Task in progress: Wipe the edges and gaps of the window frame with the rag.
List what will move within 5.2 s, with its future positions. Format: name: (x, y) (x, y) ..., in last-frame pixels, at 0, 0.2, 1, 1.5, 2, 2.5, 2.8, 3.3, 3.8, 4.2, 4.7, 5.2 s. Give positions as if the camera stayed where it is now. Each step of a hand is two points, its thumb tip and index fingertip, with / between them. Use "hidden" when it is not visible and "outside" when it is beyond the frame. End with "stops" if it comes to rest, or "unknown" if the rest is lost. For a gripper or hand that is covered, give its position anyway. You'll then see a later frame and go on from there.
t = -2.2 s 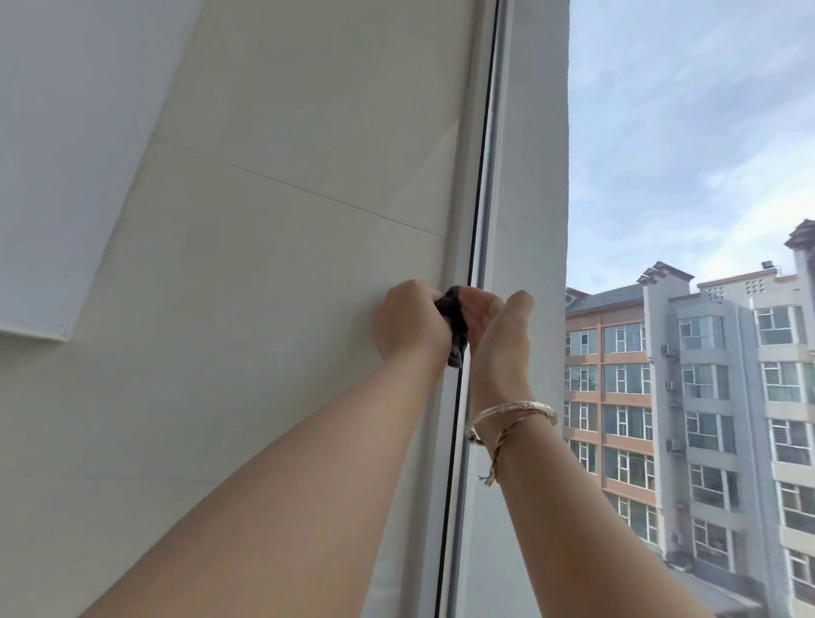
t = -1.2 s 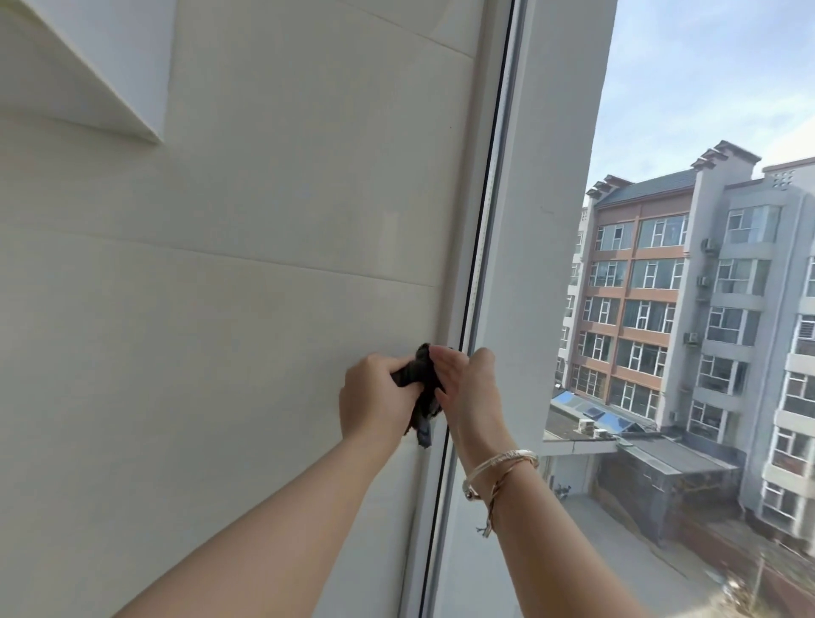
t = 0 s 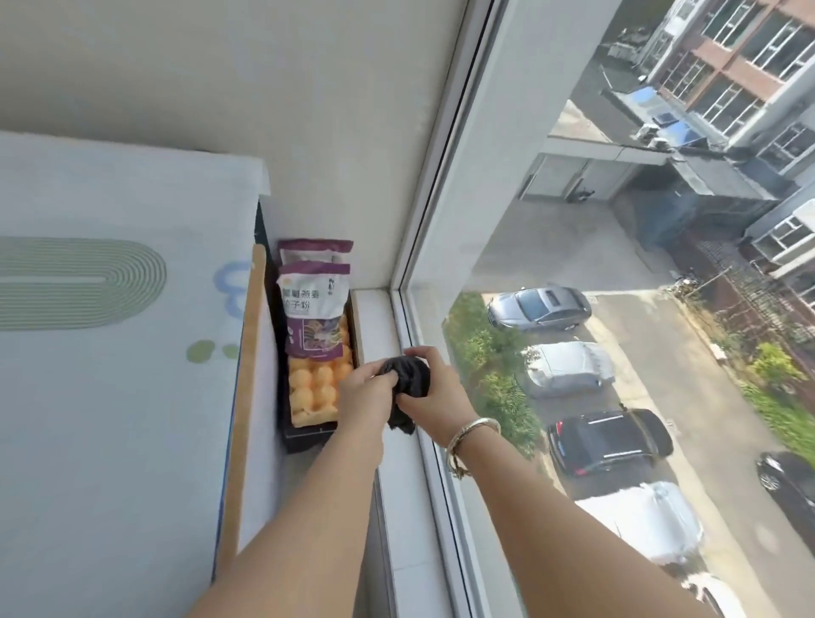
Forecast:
dark grey rag: (407, 382) (392, 430) (396, 357) (414, 383) (417, 391) (433, 462) (436, 462) (438, 474) (449, 515) (446, 528) outside outside
left hand: (392, 376)/(400, 360) (383, 424)/(393, 409) (376, 439)/(377, 402) (375, 447)/(379, 403) (374, 462)/(380, 423) (379, 552)/(398, 498) (377, 548)/(399, 499) (369, 555)/(397, 506) (389, 591)/(418, 542) (393, 598)/(416, 547) outside outside
right hand: (400, 392)/(403, 350) (390, 440)/(382, 409) (403, 383)/(394, 352) (402, 402)/(410, 381) (412, 409)/(413, 384) (423, 522)/(433, 489) (427, 504)/(431, 486) (428, 512)/(437, 482) (442, 560)/(443, 537) (442, 575)/(442, 549) outside outside

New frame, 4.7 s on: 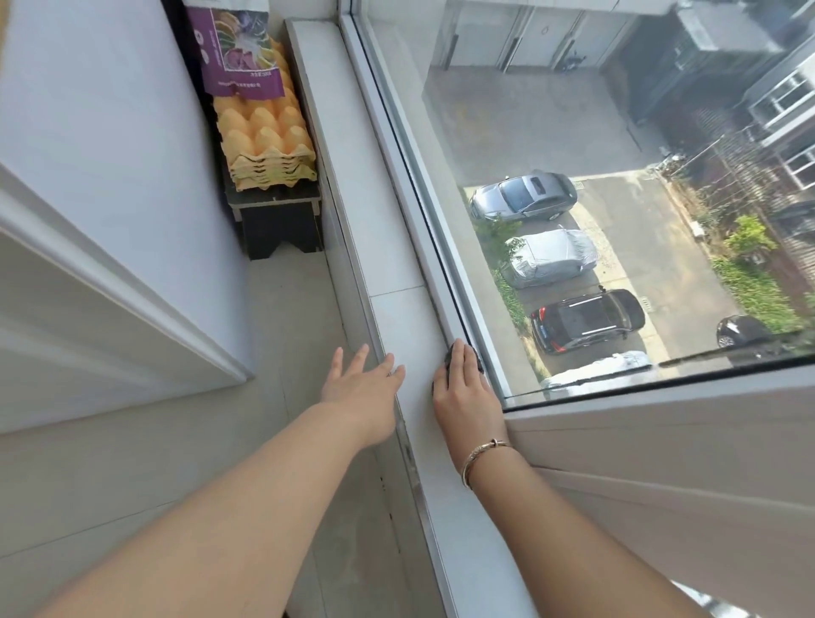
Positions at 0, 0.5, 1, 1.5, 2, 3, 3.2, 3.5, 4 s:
dark grey rag: (460, 357) (450, 333) (448, 365) (455, 391) (500, 424) outside (724, 489) (509, 467) (771, 578)
left hand: (368, 400)/(403, 356) (349, 393)/(400, 370) (372, 378)/(369, 391) (386, 387)/(386, 373) (389, 405)/(409, 386) (455, 492)/(499, 444) (465, 482)/(506, 432) (446, 478)/(490, 430) (482, 517)/(525, 462)
right hand: (458, 384)/(454, 379) (449, 358)/(447, 354) (452, 380)/(450, 372) (463, 426)/(458, 412) (496, 462)/(493, 435) outside (716, 545)/(743, 469) (528, 528)/(511, 481) outside/(790, 563)

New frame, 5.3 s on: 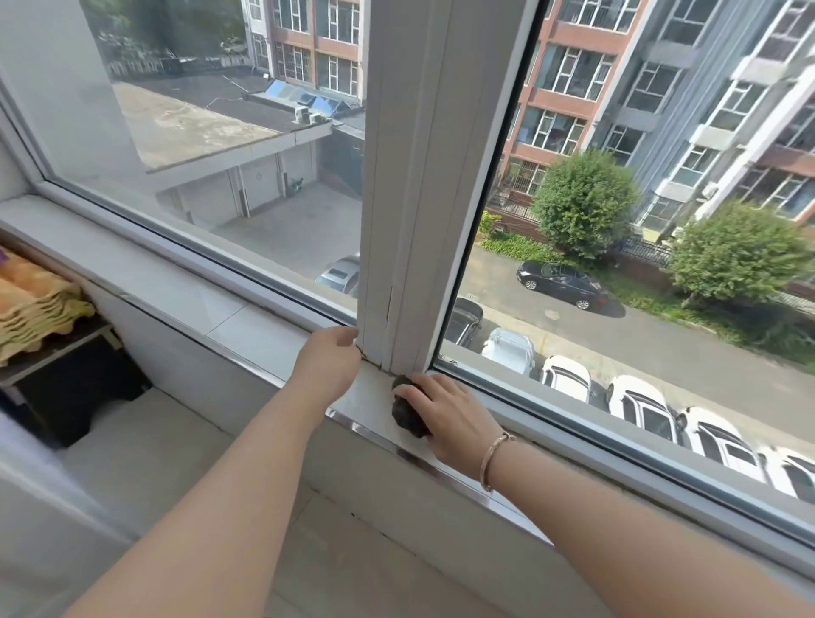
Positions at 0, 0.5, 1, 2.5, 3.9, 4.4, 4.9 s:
dark grey rag: (409, 408) (422, 380) (526, 456) (366, 442) (395, 172) (447, 112) outside
left hand: (349, 354)/(356, 325) (335, 373)/(350, 346) (380, 370)/(391, 337) (299, 289)/(381, 348) (402, 186)/(356, 164) (492, 123)/(405, 15) outside
right hand: (427, 433)/(401, 396) (438, 405)/(432, 409) (554, 473)/(518, 456) (409, 326)/(380, 368) (465, 170)/(476, 145) (502, 102)/(504, 67) outside

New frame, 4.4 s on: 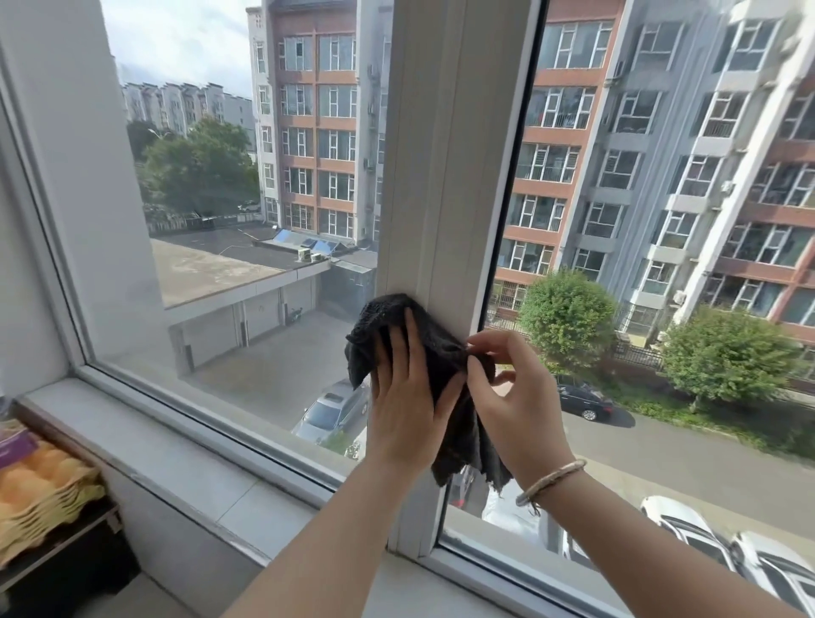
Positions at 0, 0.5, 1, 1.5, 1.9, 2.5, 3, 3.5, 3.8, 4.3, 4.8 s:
dark grey rag: (433, 370) (449, 227) (462, 159) outside outside outside outside outside outside outside outside
left hand: (465, 370)/(401, 315) (481, 218)/(411, 146) (503, 133)/(420, 68) outside outside outside outside outside outside outside outside
right hand: (469, 362)/(468, 345) (502, 239)/(504, 196) (539, 193)/(520, 136) (525, 87)/outside (524, 9)/outside outside outside outside outside outside outside

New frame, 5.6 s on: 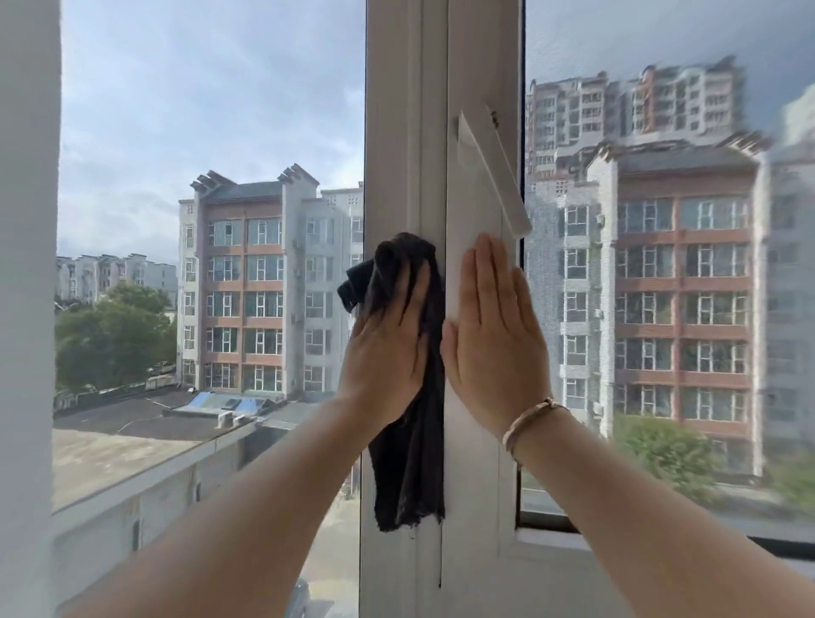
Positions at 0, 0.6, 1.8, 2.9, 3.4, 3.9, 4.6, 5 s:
dark grey rag: (407, 382) (403, 274) (405, 362) (409, 239) (411, 216) (420, 121) (418, 69) outside
left hand: (425, 324)/(417, 266) (419, 212)/(416, 153) (430, 302)/(427, 238) (428, 157)/(429, 88) (426, 139)/(432, 70) (434, 11)/outside outside outside
right hand: (454, 312)/(479, 249) (454, 282)/(473, 233) (471, 236)/(461, 174) (467, 248)/(460, 172) (431, 54)/outside (438, 10)/outside outside outside

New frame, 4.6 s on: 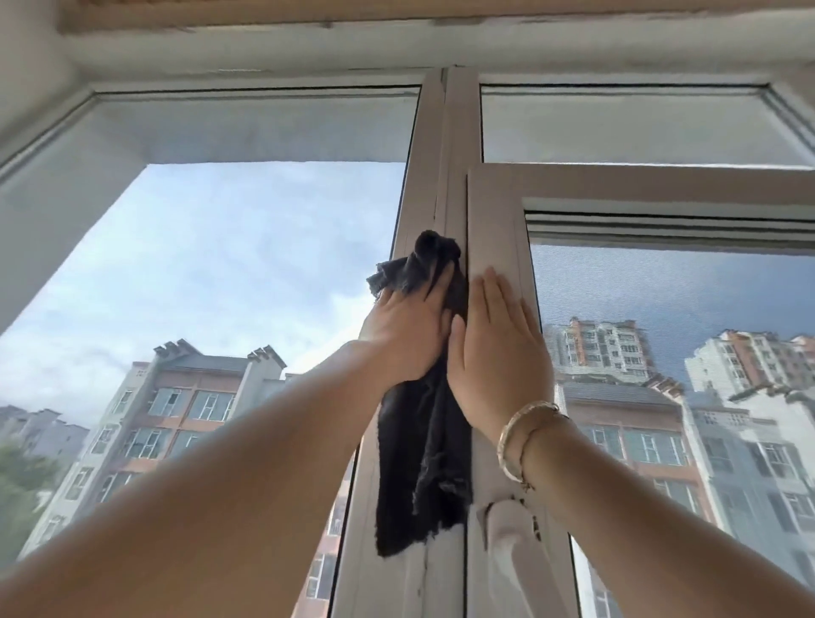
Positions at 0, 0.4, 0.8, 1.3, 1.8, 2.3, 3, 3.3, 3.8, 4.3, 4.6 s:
dark grey rag: (423, 395) (424, 318) (422, 368) (425, 306) (414, 348) (414, 300) (419, 314) (424, 300) (416, 435) outside outside
left hand: (446, 305)/(446, 254) (442, 244)/(447, 204) (447, 282)/(449, 236) (452, 235)/(457, 201) (447, 265)/(449, 224) (440, 228)/(435, 197) (446, 243)/(442, 199) (449, 232)/(445, 196) (451, 346)/(454, 307) (437, 555)/(456, 468) outside
right hand: (459, 317)/(480, 271) (457, 271)/(479, 228) (462, 267)/(479, 228) (459, 269)/(479, 226) (461, 266)/(479, 227) (464, 258)/(476, 219) (466, 246)/(483, 201) (466, 252)/(485, 208) (458, 287)/(473, 242) (499, 420)/(495, 354) (568, 605)/(526, 471)

